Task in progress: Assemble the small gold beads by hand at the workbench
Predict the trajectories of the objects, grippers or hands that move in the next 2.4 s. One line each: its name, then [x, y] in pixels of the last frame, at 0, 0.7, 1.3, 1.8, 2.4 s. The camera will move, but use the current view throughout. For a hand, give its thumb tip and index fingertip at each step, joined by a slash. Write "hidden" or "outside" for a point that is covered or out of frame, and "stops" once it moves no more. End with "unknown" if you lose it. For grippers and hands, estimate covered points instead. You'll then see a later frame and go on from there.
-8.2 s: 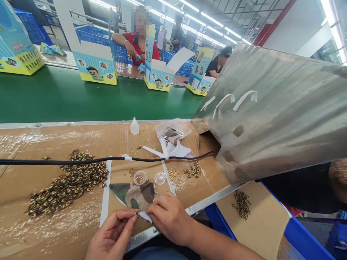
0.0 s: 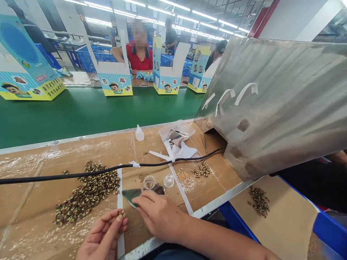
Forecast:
right hand: [140, 210]/[133, 203] [125, 204]/[124, 203] [126, 205]/[126, 206] [125, 206]/[129, 210] [124, 206]/[127, 206]

